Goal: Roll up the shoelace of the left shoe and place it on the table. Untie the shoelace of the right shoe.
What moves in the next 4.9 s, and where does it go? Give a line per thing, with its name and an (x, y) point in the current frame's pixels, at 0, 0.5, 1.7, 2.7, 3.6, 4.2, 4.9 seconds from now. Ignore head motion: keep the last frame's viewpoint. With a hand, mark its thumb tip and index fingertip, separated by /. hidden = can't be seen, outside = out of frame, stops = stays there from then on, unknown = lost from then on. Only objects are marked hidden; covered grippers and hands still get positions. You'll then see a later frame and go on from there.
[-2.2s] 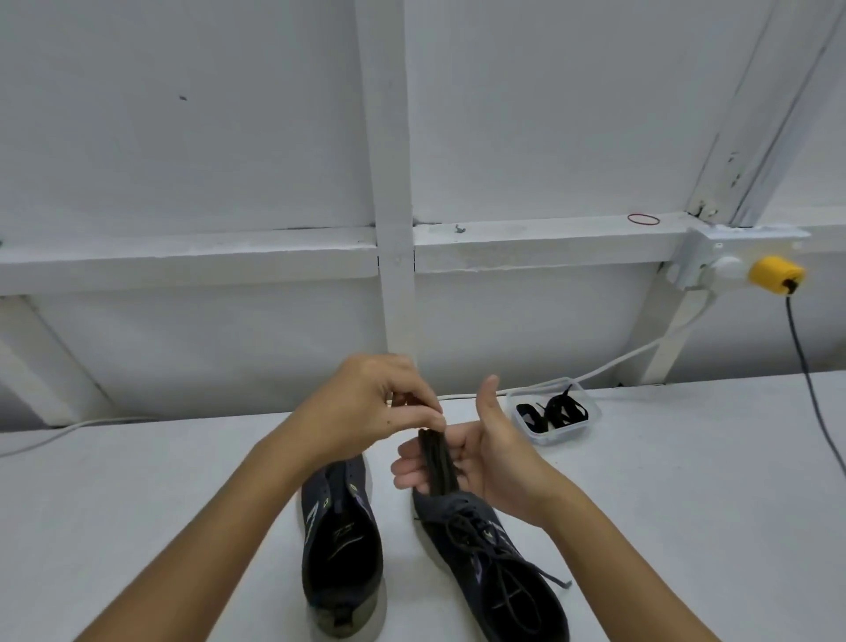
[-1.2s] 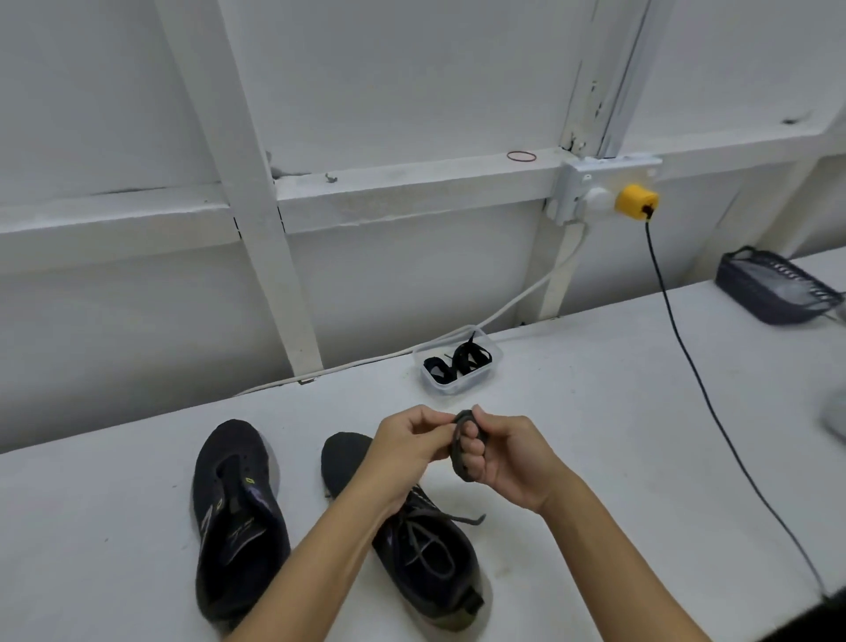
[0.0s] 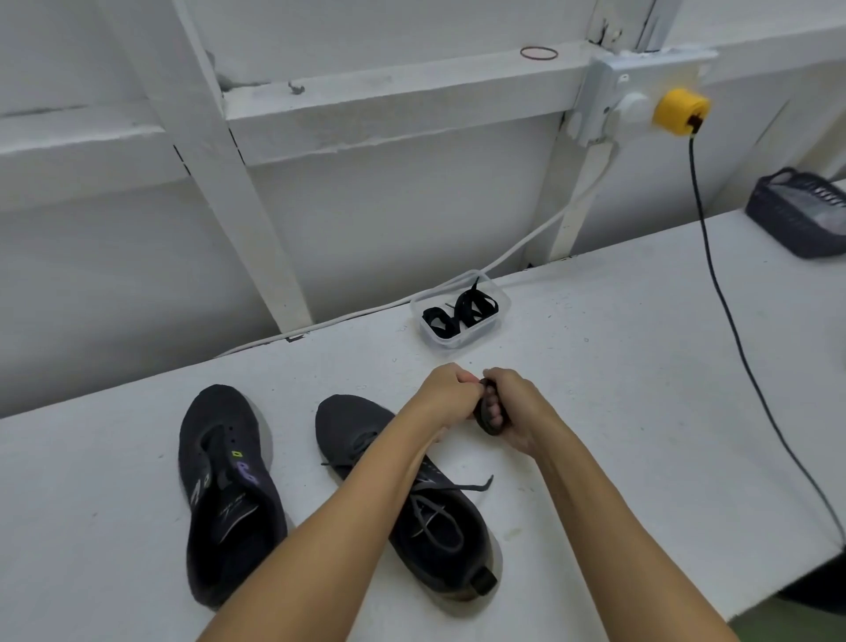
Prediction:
black sneaker without lace: (230, 494) (230, 494) (230, 494) (240, 506) (183, 522) (175, 523) (175, 523)
black sneaker with lace: (418, 503) (418, 503) (418, 503) (418, 503) (418, 503) (405, 510) (348, 491)
dark shoelace threaded in sneaker: (426, 491) (426, 491) (426, 491) (426, 491) (426, 491) (384, 492) (330, 465)
left hand: (476, 396)/(485, 401) (476, 388)/(488, 393) (475, 377)/(484, 375) (221, 472)/(209, 443) (129, 508)/(146, 491) (397, 517)/(393, 491) (306, 453)/(321, 425)
right hand: (487, 381)/(491, 395) (488, 368)/(488, 395) (505, 375)/(508, 365) (282, 461)/(277, 438) (246, 484)/(236, 472) (426, 479)/(401, 473) (364, 468)/(348, 460)

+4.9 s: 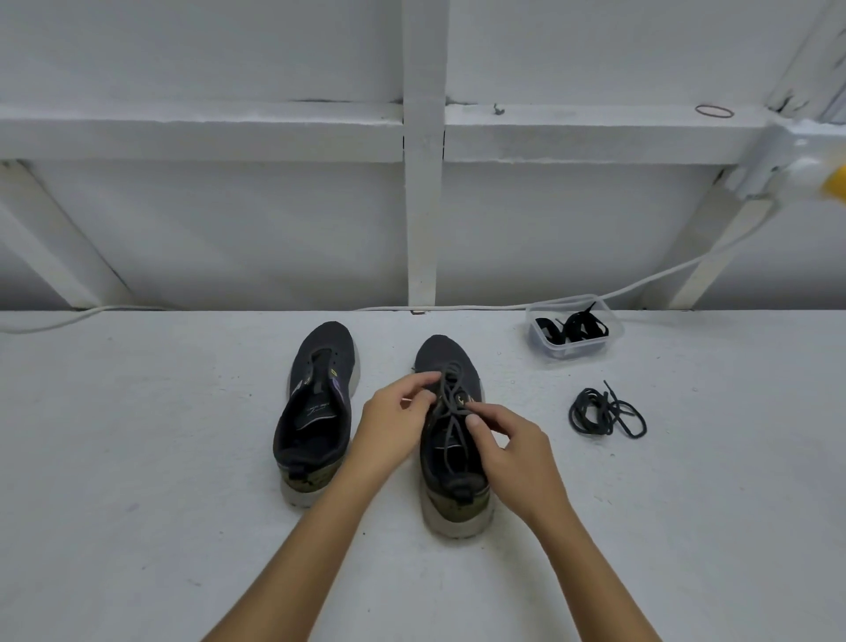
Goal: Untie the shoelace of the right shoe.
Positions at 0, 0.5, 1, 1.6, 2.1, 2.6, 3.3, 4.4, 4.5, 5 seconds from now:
left hand: (427, 391)/(445, 372) (439, 414)/(430, 409) (440, 413)/(441, 411) (435, 412)/(437, 414) (436, 413)/(437, 415) (438, 410)/(440, 406) (445, 405)/(447, 407) (468, 425)/(461, 423) (458, 413)/(461, 416) (366, 353)/(359, 360)
right hand: (472, 418)/(460, 407) (533, 396)/(517, 403) (455, 423)/(457, 419) (458, 408)/(457, 415) (503, 388)/(493, 392) (454, 429)/(454, 426) (448, 419)/(447, 410) (456, 429)/(456, 420) (452, 425)/(456, 423) (479, 405)/(479, 404)

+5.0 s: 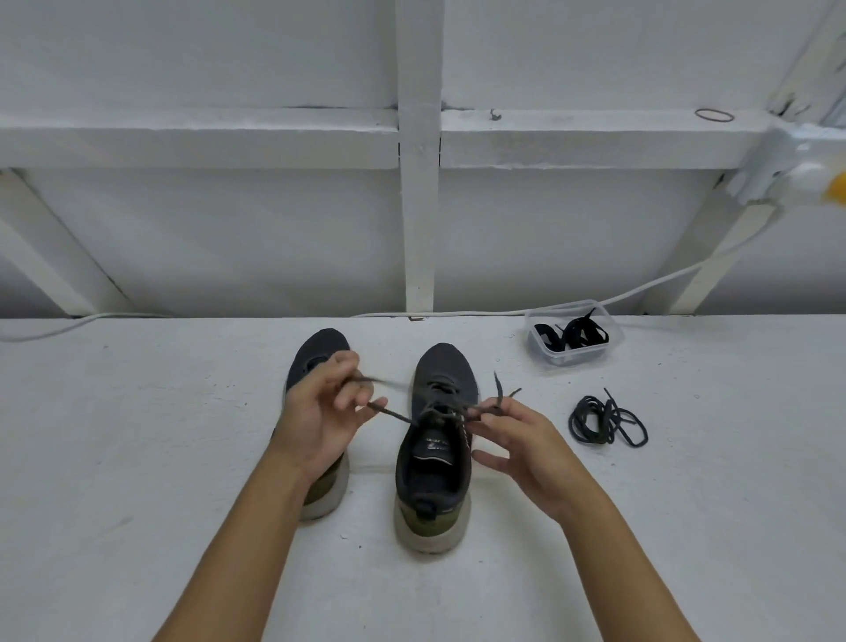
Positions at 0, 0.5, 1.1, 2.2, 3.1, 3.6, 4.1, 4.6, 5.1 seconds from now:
black sneaker with lace: (436, 446) (436, 446) (436, 446) (443, 439) (443, 437) (465, 433) stops
dark shoelace threaded in sneaker: (443, 404) (436, 407) (439, 404) (440, 396) (441, 395) (465, 392) stops
left hand: (361, 364)/(354, 371) (317, 356)/(330, 330) (393, 387)/(396, 364) (422, 402)/(430, 414) (399, 391)/(409, 405) (432, 400)/(440, 406) (422, 394)/(432, 405) (422, 398)/(435, 407) (404, 380)/(414, 393)
right hand: (477, 416)/(476, 415) (442, 432)/(438, 406) (451, 434)/(466, 438) (468, 418)/(449, 398) (476, 416)/(451, 398) (502, 415)/(480, 440) stops

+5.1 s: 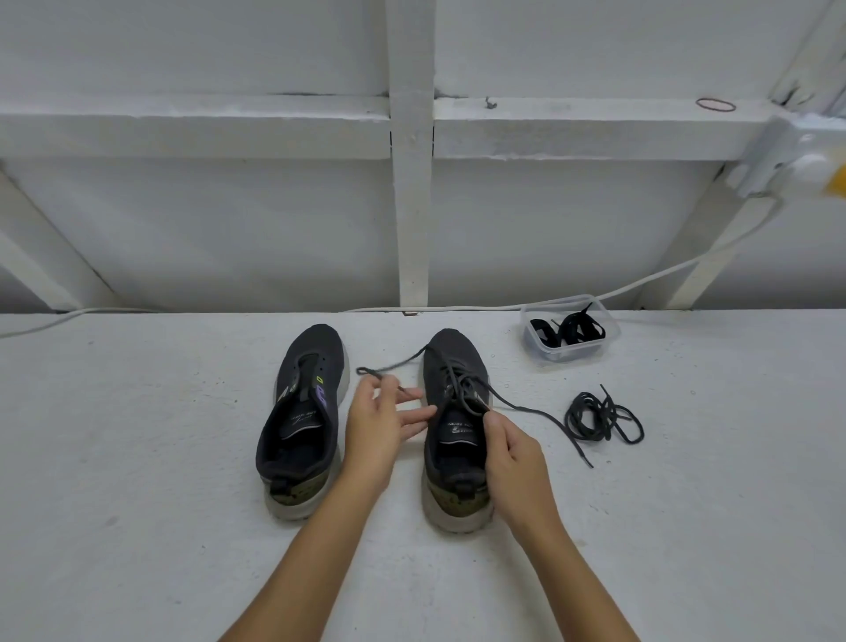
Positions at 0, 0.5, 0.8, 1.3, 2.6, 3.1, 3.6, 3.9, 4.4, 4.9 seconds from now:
left hand: (397, 377)/(407, 391) (443, 412)/(449, 398) (435, 408)/(444, 396) (434, 401)/(447, 397) (428, 401)/(441, 391) (429, 402)/(442, 392) (424, 394)/(441, 392) (446, 395)/(451, 396) (440, 389)/(443, 399) (426, 383)/(437, 392)
right hand: (491, 411)/(472, 432) (482, 401)/(471, 415) (474, 400)/(469, 415) (492, 393)/(484, 412) (507, 385)/(491, 400) (476, 406)/(470, 424) (476, 404)/(458, 395) (476, 412)/(457, 389) stops

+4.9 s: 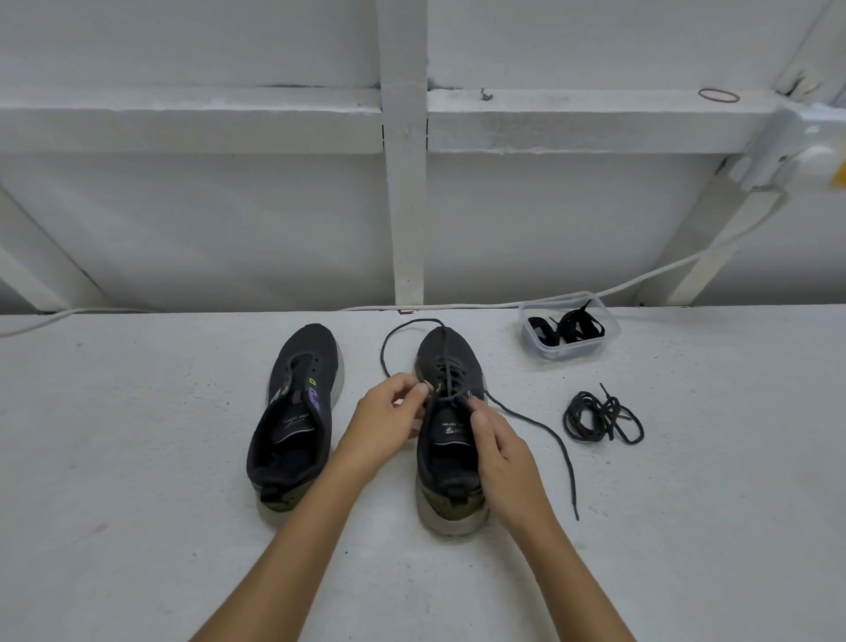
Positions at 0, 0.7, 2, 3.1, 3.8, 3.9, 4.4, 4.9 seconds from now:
left hand: (422, 384)/(433, 393) (400, 374)/(411, 388) (387, 370)/(401, 381) (425, 401)/(441, 394) stops
right hand: (477, 414)/(458, 394) (474, 407)/(472, 381) (465, 410)/(466, 382) (462, 399)/(464, 406) (469, 393)/(465, 406) (465, 397)/(463, 411) (506, 377)/(492, 386) (468, 399)/(462, 406)

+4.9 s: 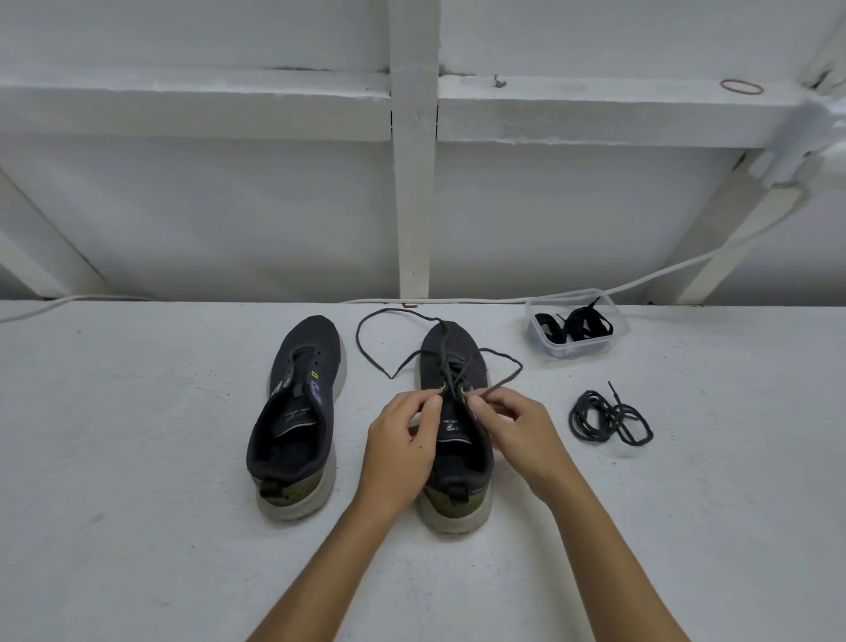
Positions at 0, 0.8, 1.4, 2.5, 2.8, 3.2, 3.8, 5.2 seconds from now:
left hand: (432, 398)/(445, 392) (432, 399)/(444, 392) (431, 383)/(444, 384) (413, 352)/(419, 363) (401, 356)/(412, 365) (400, 358)/(410, 361) (420, 363)/(424, 370) (406, 367)/(411, 370)
right hand: (473, 396)/(467, 403) (515, 383)/(502, 393) (494, 384)/(471, 392) (476, 394)/(457, 387) (476, 393)/(459, 386) (478, 394)/(461, 383) (478, 395)/(467, 381) (481, 395)/(452, 393)

